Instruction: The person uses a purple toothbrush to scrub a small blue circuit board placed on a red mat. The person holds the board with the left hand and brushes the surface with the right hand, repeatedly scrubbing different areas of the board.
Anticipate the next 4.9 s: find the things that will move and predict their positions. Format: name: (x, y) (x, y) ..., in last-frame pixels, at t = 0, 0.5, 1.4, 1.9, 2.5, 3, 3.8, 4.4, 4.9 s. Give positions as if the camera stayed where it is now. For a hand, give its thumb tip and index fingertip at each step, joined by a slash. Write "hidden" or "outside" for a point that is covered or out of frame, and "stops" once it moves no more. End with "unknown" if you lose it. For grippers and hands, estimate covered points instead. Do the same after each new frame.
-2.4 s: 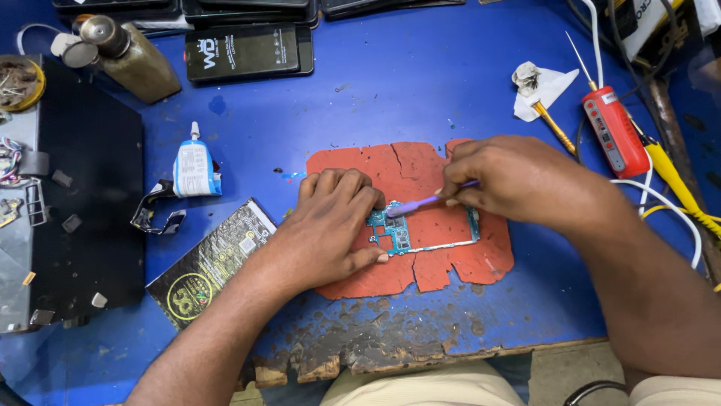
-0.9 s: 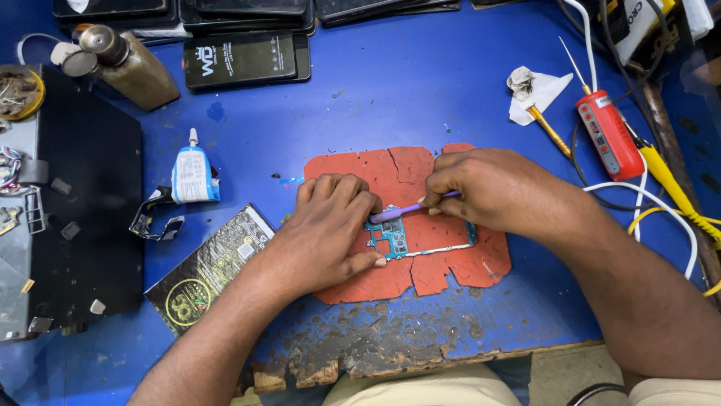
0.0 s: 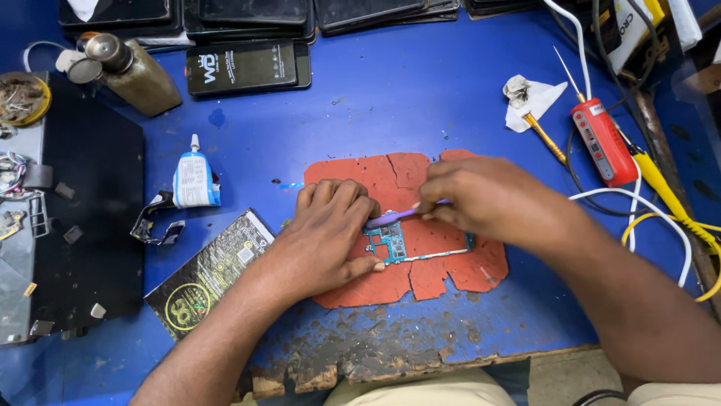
purple toothbrush: (408, 213) (402, 216) (431, 209) (411, 211) (436, 207) (406, 215) (417, 214) (409, 212) (426, 213)
right hand: (434, 219)/(427, 212) (431, 220)/(428, 213) (455, 217)/(444, 209) (445, 216)/(432, 208) (451, 218)/(441, 208) (438, 217)/(433, 211) (444, 221)/(429, 211) (447, 217)/(434, 210) (453, 225)/(436, 215)

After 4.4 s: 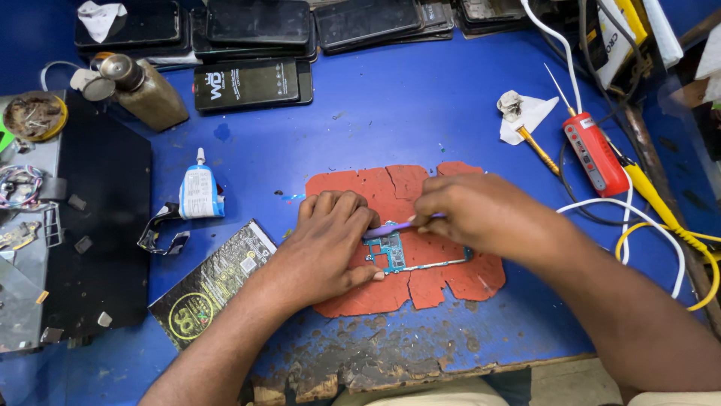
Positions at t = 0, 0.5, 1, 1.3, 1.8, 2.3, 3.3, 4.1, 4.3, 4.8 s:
purple toothbrush: (404, 224) (420, 225) (416, 221) (432, 222) (404, 225) (419, 225) (402, 225) (414, 226) (401, 228) (404, 229)

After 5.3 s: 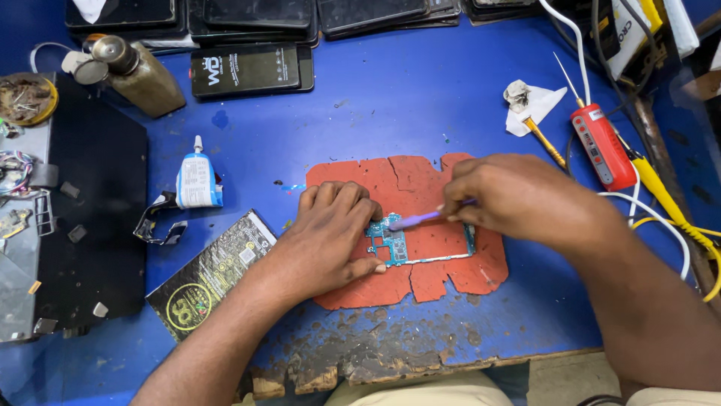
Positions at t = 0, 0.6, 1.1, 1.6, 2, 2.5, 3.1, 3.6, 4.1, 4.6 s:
purple toothbrush: (430, 215) (411, 221) (433, 212) (397, 222) (402, 221) (435, 220) (410, 223) (440, 216) (430, 219) (404, 224)
right hand: (451, 228)/(439, 216) (448, 227)/(431, 219) (452, 220)/(444, 211) (437, 228)/(423, 219) (435, 228)/(420, 219) (452, 230)/(445, 218) (442, 228)/(426, 219) (470, 222)/(462, 213) (457, 227)/(443, 217) (440, 227)/(422, 219)

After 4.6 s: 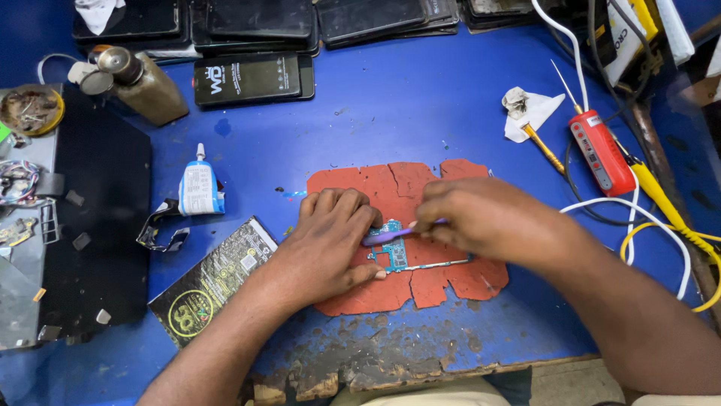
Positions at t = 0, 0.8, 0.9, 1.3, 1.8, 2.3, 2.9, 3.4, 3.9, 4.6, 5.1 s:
purple toothbrush: (403, 231) (411, 232) (433, 225) (417, 228) (399, 231) (417, 220) (420, 219) (398, 226) (421, 223) (425, 223) (406, 229)
right hand: (440, 235)/(422, 226) (446, 236)/(427, 230) (454, 235)/(439, 225) (440, 237)/(424, 227) (436, 238)/(418, 228) (443, 231)/(428, 220) (441, 234)/(429, 222) stops

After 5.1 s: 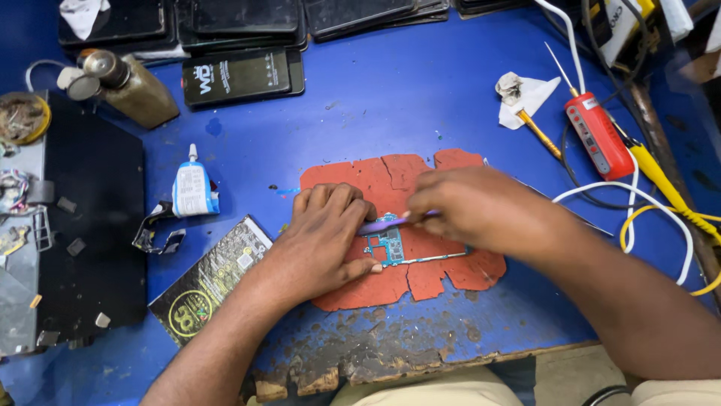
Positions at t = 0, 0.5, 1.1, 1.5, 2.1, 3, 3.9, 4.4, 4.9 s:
purple toothbrush: (398, 222) (412, 222) (389, 231) (386, 227) (392, 220) (410, 229) (429, 177) (400, 235) (407, 208)
right hand: (431, 228)/(418, 218) (434, 235)/(416, 223) (426, 230)/(419, 224) (422, 230)/(405, 221) (434, 222)/(414, 214) (438, 231)/(419, 225) (458, 177)/(448, 164) (416, 219)/(412, 209) (415, 202)/(407, 202)

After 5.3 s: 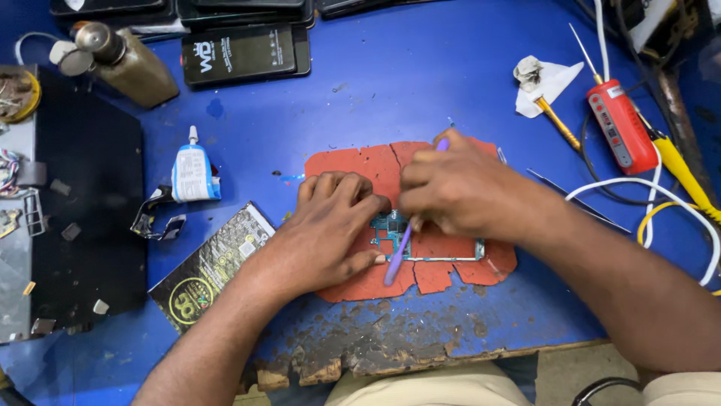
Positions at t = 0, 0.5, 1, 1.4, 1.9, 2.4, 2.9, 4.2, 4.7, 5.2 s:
purple toothbrush: (408, 231) (431, 191) (409, 227) (415, 215) (435, 184) (417, 208) (434, 180) (435, 180) (422, 197) (426, 193)
right hand: (432, 211)/(430, 210) (430, 193)/(430, 186) (425, 209)/(424, 202) (436, 198)/(433, 194) (437, 180)/(436, 175) (436, 193)/(434, 184) (437, 179)/(437, 173) (441, 178)/(439, 175) (440, 186)/(438, 179) (442, 187)/(439, 180)

